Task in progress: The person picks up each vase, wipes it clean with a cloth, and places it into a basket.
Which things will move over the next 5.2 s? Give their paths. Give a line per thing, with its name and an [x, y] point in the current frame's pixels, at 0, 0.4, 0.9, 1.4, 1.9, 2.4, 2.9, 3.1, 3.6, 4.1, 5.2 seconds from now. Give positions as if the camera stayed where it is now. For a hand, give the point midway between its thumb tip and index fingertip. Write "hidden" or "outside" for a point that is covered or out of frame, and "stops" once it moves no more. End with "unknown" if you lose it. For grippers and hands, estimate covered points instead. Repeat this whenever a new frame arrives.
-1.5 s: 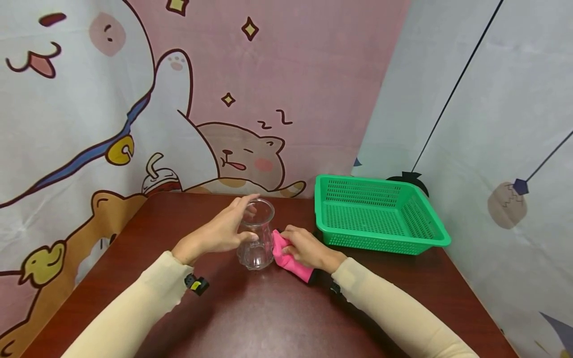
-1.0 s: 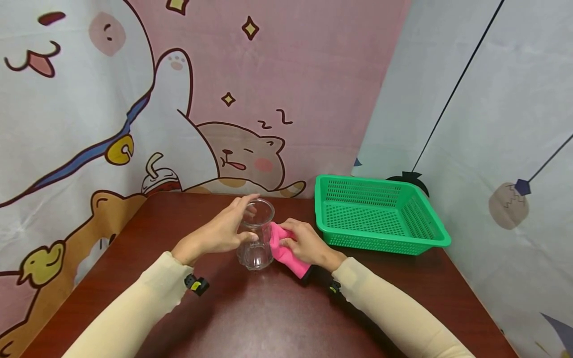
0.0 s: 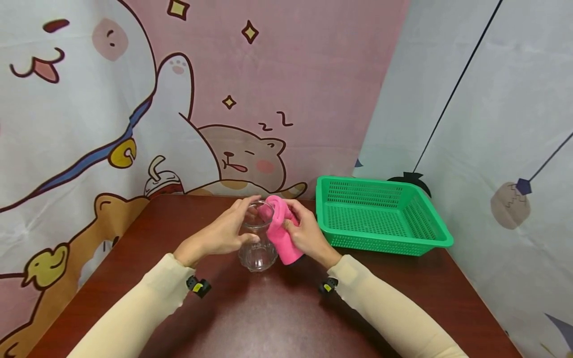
pink cloth: [283, 230] [280, 230] [279, 230] [279, 232] [281, 238] [286, 248] [290, 257] [292, 259] [290, 257] [288, 250] [291, 220]
right hand: [285, 212] [280, 215] [279, 216] [281, 217] [280, 222] [283, 232] [286, 243] [287, 245] [286, 243] [282, 233] [291, 202]

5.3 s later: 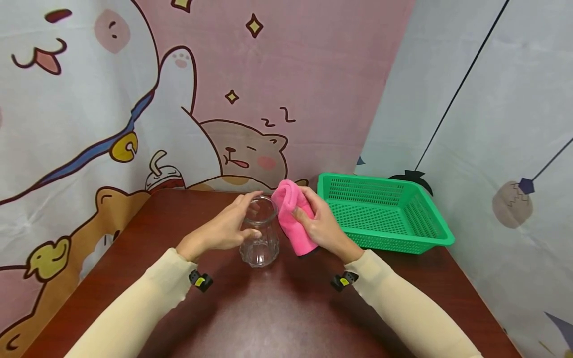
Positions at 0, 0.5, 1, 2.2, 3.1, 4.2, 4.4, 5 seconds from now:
pink cloth: [294, 218] [302, 230] [316, 249] [362, 274] [364, 277] [373, 280] stops
right hand: [295, 200] [301, 214] [311, 237] [359, 268] [359, 278] [395, 223] [402, 215] [417, 209]

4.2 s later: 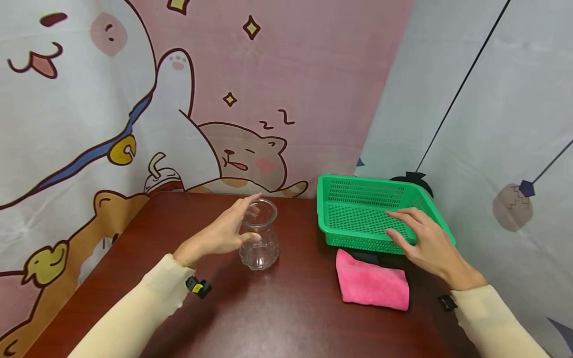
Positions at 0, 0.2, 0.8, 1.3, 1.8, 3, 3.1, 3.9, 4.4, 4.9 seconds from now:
clear glass vase: [259, 235] [259, 235] [259, 235] [259, 235] [259, 235] [261, 234] [262, 233] [297, 198] [333, 183] [365, 178]
left hand: [267, 215] [267, 215] [267, 215] [266, 215] [261, 213] [272, 235] [274, 234] [304, 200] [334, 185] [367, 182]
right hand: [395, 226] [402, 217] [417, 211] [425, 213] [426, 213] unknown

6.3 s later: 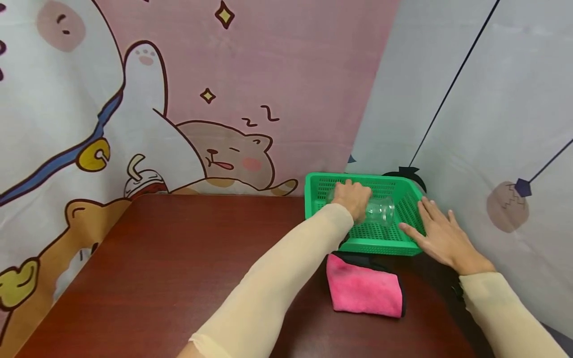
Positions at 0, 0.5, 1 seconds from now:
left hand: [372, 207] [368, 214] [361, 216]

